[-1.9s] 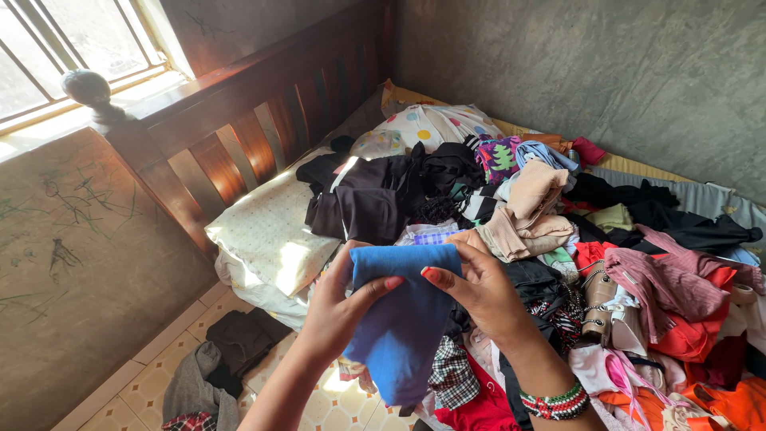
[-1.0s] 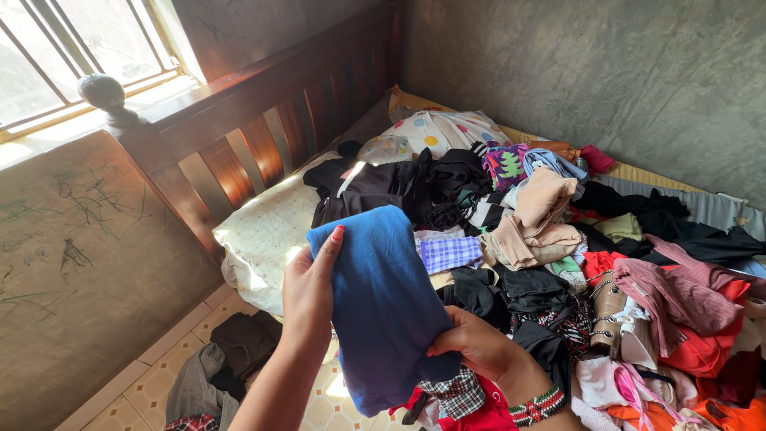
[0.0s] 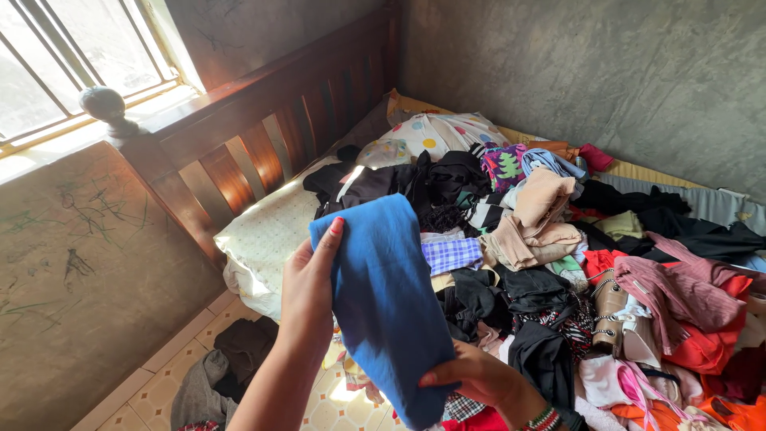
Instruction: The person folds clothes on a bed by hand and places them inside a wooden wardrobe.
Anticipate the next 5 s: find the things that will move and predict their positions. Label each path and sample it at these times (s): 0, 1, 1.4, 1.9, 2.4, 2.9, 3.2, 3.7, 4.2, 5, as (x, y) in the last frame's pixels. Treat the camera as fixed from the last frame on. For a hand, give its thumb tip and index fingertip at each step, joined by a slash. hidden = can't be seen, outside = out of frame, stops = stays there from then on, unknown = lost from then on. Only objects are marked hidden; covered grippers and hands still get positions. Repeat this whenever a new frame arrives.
blue garment: (385, 305) (390, 290) (402, 310) (415, 288) (405, 285) (424, 261) (418, 261) (381, 258) (357, 279) (330, 369)
left hand: (334, 229)/(353, 234) (358, 228)/(371, 238) (374, 245)/(366, 234) (367, 266)/(379, 281) (352, 256)/(369, 272) (414, 329)/(367, 251) (400, 314)/(349, 243) (360, 267)/(312, 223) (327, 290)/(336, 245) (279, 377)/(273, 349)
right hand: (430, 381)/(404, 346) (444, 315)/(434, 260) (424, 270)/(422, 250) (465, 245)/(462, 229) (458, 266)/(443, 253) (460, 268)/(467, 225) (452, 275)/(450, 237) (441, 273)/(430, 228) (390, 312)/(411, 253) (361, 365)/(350, 355)

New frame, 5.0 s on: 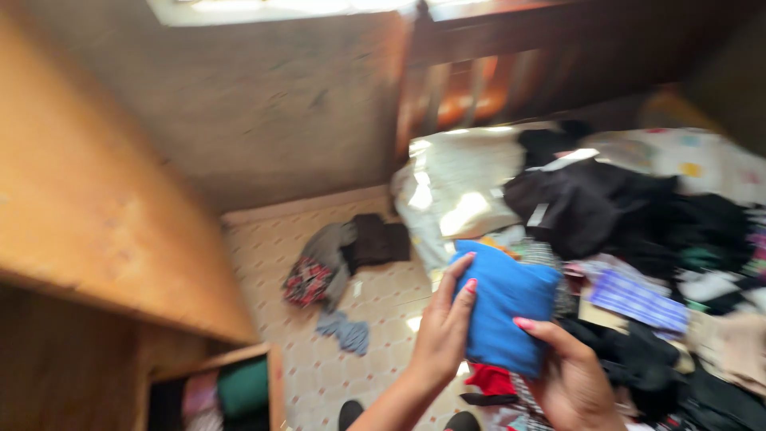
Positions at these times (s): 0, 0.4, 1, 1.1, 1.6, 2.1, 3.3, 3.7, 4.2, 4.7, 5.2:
blue garment: (505, 309) (428, 363) outside outside outside outside hidden hidden outside outside hidden
left hand: (474, 284)/(472, 257) (405, 334)/(414, 315) (294, 412)/(301, 401) outside/(280, 427) outside outside outside outside outside outside outside
right hand: (528, 326)/(513, 309) (469, 327)/(459, 318) (326, 392)/(315, 344) outside/(293, 394) outside outside outside outside outside outside outside

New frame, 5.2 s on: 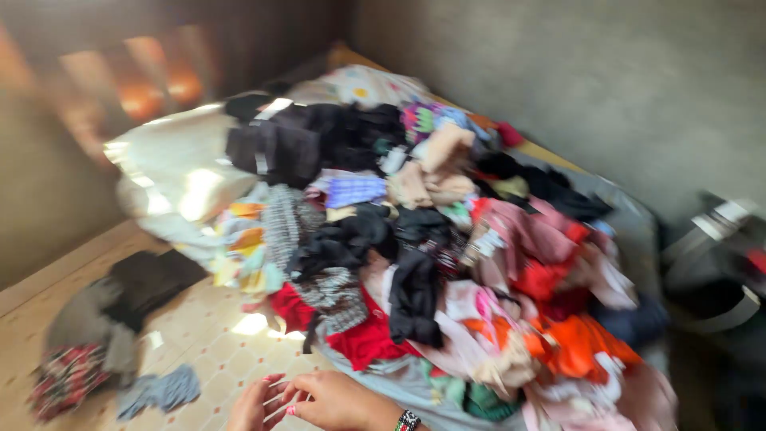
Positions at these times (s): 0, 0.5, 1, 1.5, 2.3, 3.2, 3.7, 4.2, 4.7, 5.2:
khaki trousers: hidden (434, 208) (434, 208) (434, 208) (425, 215) (433, 202) (433, 216) (452, 272) (406, 409) outside
left hand: (268, 379)/(282, 376) (384, 336)/(392, 337) (452, 288)/(456, 288) (437, 236)/(444, 238) (436, 190)/(415, 188) (447, 183)/(447, 194) (470, 231)/(467, 244) (400, 284)/(422, 299) (329, 413)/(364, 392) outside
right hand: (293, 411)/(290, 402) (426, 369)/(421, 359) (490, 290)/(479, 280) (492, 229)/(483, 223) (468, 205)/(466, 206) (471, 184)/(459, 196) (494, 192)/(470, 199) (515, 286)/(487, 256) (484, 343)/(462, 344) outside

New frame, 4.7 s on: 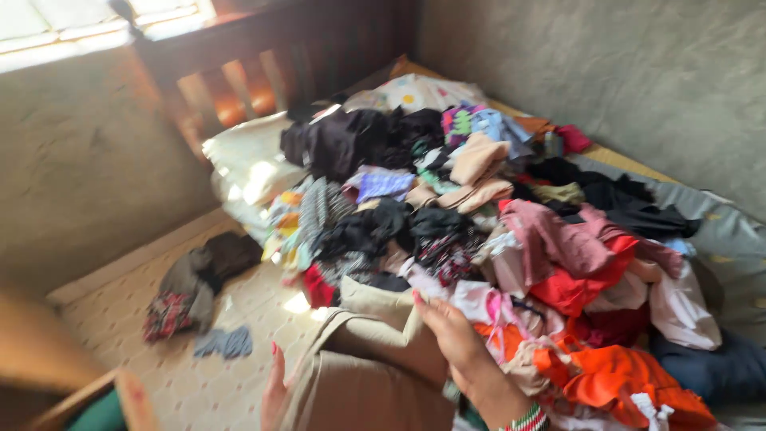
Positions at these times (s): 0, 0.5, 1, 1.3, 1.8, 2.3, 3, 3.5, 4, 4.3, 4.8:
khaki trousers: (371, 365) outside outside outside outside outside (252, 426) (285, 422) outside outside outside
left hand: (287, 341)/(327, 336) outside outside outside outside outside outside outside outside outside outside
right hand: (421, 305)/(404, 305) (280, 368)/(269, 377) (181, 401)/(190, 381) outside/(283, 412) outside outside (358, 409)/(341, 406) (331, 359)/(318, 360) outside outside outside

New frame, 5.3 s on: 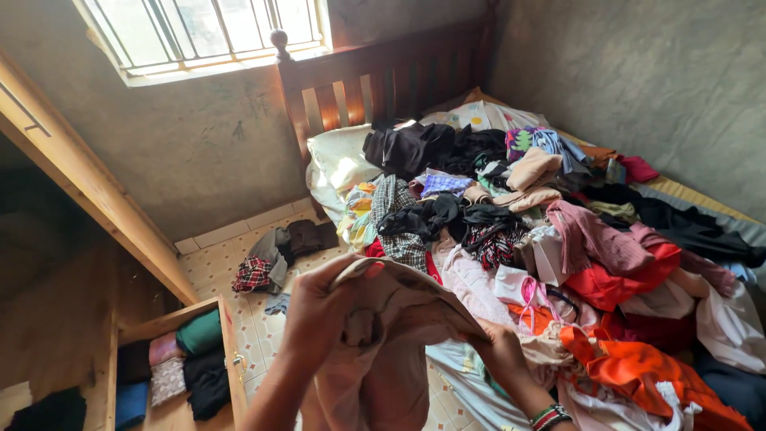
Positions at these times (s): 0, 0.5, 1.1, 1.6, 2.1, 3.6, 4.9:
khaki trousers: (383, 335) (419, 341) (448, 285) (439, 331) (413, 340) (423, 338) (418, 373)
left hand: (356, 281)/(372, 268) (319, 277)/(329, 295) (475, 339)/(437, 253) (416, 297)/(432, 258) (358, 290)/(358, 291) (368, 296)/(373, 288) (350, 330)/(367, 324)
right hand: (462, 336)/(460, 318) (502, 311)/(489, 315) (454, 281)/(439, 270) (495, 276)/(482, 253) (469, 317)/(463, 266) (471, 343)/(477, 275) (473, 357)/(445, 321)

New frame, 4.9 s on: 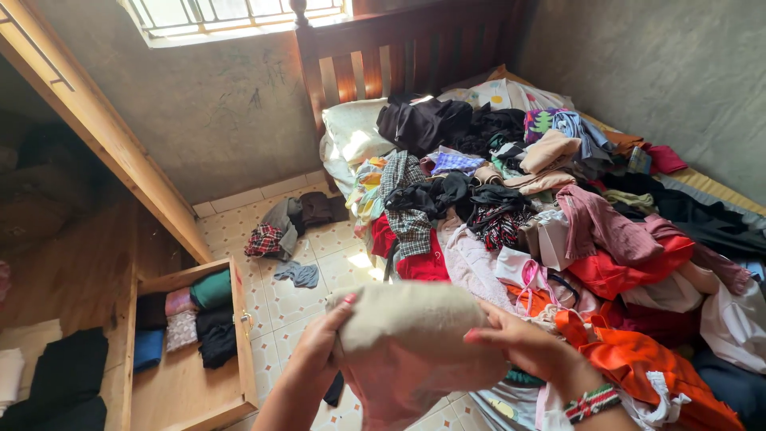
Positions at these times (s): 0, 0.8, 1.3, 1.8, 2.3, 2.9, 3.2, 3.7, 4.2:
khaki trousers: (413, 347) (432, 295) (428, 297) (403, 296) (422, 302) (435, 307) (432, 311) (424, 302) (443, 297)
left hand: (350, 300)/(367, 296) (371, 321)/(367, 290) (347, 280)/(347, 268) (324, 243)/(341, 239) (334, 247)/(333, 248) (344, 255)/(368, 271) (355, 274)/(358, 286) (358, 271)/(333, 260) (369, 307)/(364, 270)
right hand: (469, 337)/(445, 299) (496, 287)/(536, 215) (490, 292)/(483, 213) (495, 297)/(511, 215) (502, 247)/(483, 251) (524, 245)/(501, 257) (503, 284)/(506, 251) (488, 319)/(495, 255) (506, 318)/(504, 247)

